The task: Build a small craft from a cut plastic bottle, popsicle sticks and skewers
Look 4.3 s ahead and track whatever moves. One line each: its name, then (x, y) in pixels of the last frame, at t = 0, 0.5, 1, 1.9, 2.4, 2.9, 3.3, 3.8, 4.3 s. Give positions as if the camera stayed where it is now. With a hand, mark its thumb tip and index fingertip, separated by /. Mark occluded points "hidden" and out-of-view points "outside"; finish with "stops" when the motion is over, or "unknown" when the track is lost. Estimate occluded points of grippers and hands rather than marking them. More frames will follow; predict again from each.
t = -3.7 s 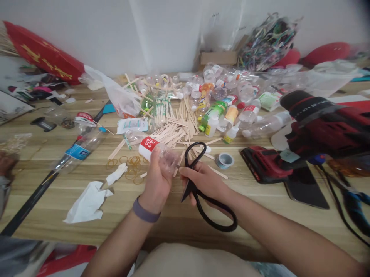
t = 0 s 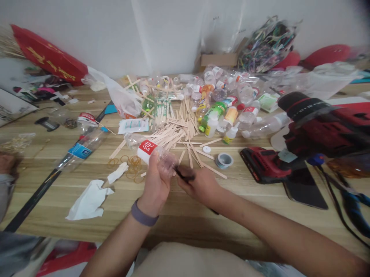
black loop-handled scissors: (191, 181) (190, 179) (178, 180) (184, 195) (193, 197) (188, 197) (184, 197) (202, 167) (200, 183)
left hand: (155, 148)/(165, 153) (155, 146)/(165, 151) (158, 147)/(166, 153) (144, 143)/(154, 142) (146, 146)/(158, 144) (144, 146)/(155, 145) (145, 149)/(157, 147) (142, 146)/(152, 147) (148, 146)/(158, 145)
right hand: (178, 178)/(178, 183) (178, 176)/(178, 182) (179, 181)/(180, 184) (195, 196)/(191, 189) unknown

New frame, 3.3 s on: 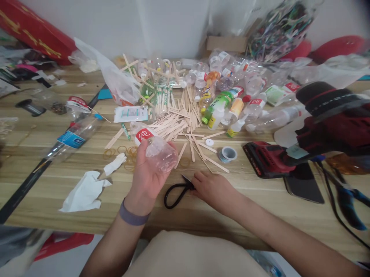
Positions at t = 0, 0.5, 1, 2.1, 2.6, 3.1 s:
clear plastic bottle with red and white label: (153, 146) (149, 145) (155, 144) (146, 143) (149, 144) (151, 144)
black loop-handled scissors: (185, 189) (206, 161) (208, 179) (193, 165) (237, 161) (235, 154)
left hand: (146, 140)/(159, 139) (142, 137)/(153, 138) (149, 137)/(160, 137) (140, 138)/(153, 135) (146, 138)/(157, 136) (147, 139)/(157, 138)
right hand: (193, 189)/(195, 187) (210, 163)/(207, 170) (200, 167)/(201, 173) (182, 166)/(176, 167) (213, 160)/(209, 164) (211, 155)/(209, 159)

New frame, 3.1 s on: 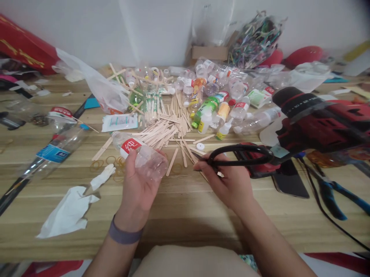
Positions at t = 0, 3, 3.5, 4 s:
clear plastic bottle with red and white label: (139, 154) (134, 154) (133, 154) (129, 153)
black loop-handled scissors: (223, 158) (191, 188) (190, 190) (189, 191)
left hand: (135, 148)/(145, 147) (152, 152)/(152, 151) (151, 153)/(153, 154) (148, 154)/(152, 152)
right hand: (200, 161)/(198, 165) (174, 174)/(175, 189) (172, 174)/(172, 188) (171, 174)/(170, 187)

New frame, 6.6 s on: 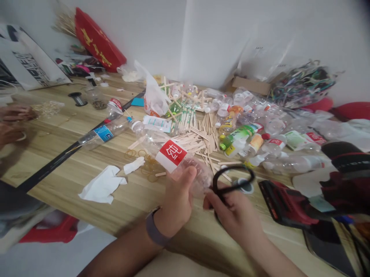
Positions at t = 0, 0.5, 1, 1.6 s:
black loop-handled scissors: (223, 192) (222, 218) (221, 208) (224, 217)

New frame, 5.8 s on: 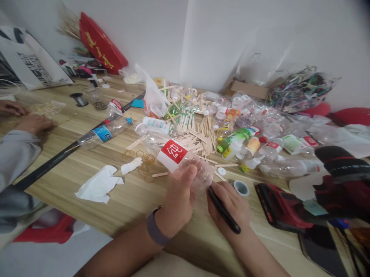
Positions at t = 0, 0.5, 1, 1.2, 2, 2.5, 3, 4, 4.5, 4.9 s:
clear plastic bottle with red and white label: (173, 156) (174, 156) (174, 156) (175, 157) (178, 151) (187, 153) (182, 151) (194, 161) (198, 169) (188, 162)
black loop-handled scissors: (220, 206) (226, 204) (216, 212) (222, 210) (213, 190) (223, 186) (209, 191) (207, 165) (215, 179) (211, 168)
left hand: (196, 164)/(199, 165) (198, 165)/(200, 166) (201, 167)/(200, 165) (199, 166)/(199, 166) (192, 153)/(199, 157) (202, 157)/(203, 157) (207, 165)/(199, 157) (188, 172)/(207, 160) (178, 177)/(212, 166) unknown
right hand: (205, 189)/(204, 196) (207, 189)/(205, 195) (204, 189)/(202, 204) (206, 189)/(208, 194) (213, 185)/(206, 181) (211, 189)/(204, 197) (209, 188)/(201, 186) (227, 176)/(233, 163) (226, 180)/(235, 170) (216, 181)/(215, 169)

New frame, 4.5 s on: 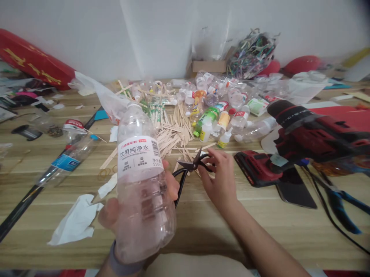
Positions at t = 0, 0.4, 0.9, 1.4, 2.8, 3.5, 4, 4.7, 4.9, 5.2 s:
clear plastic bottle with red and white label: (142, 177) (142, 169) (142, 164) (140, 159) (136, 159) (136, 159) (133, 154) (134, 160) (132, 161) (129, 165)
black loop-handled scissors: (191, 168) (183, 159) (206, 170) (196, 198) (203, 195) (207, 188) (201, 197) (197, 206) (197, 201) (197, 207)
right hand: (201, 165)/(205, 153) (188, 172)/(189, 159) (201, 177)/(193, 155) (204, 207)/(189, 188) (226, 211)/(195, 191) (228, 208)/(199, 190) (196, 195)/(181, 195) (198, 199)/(180, 205) (200, 205)/(185, 196) (196, 206)/(183, 199)

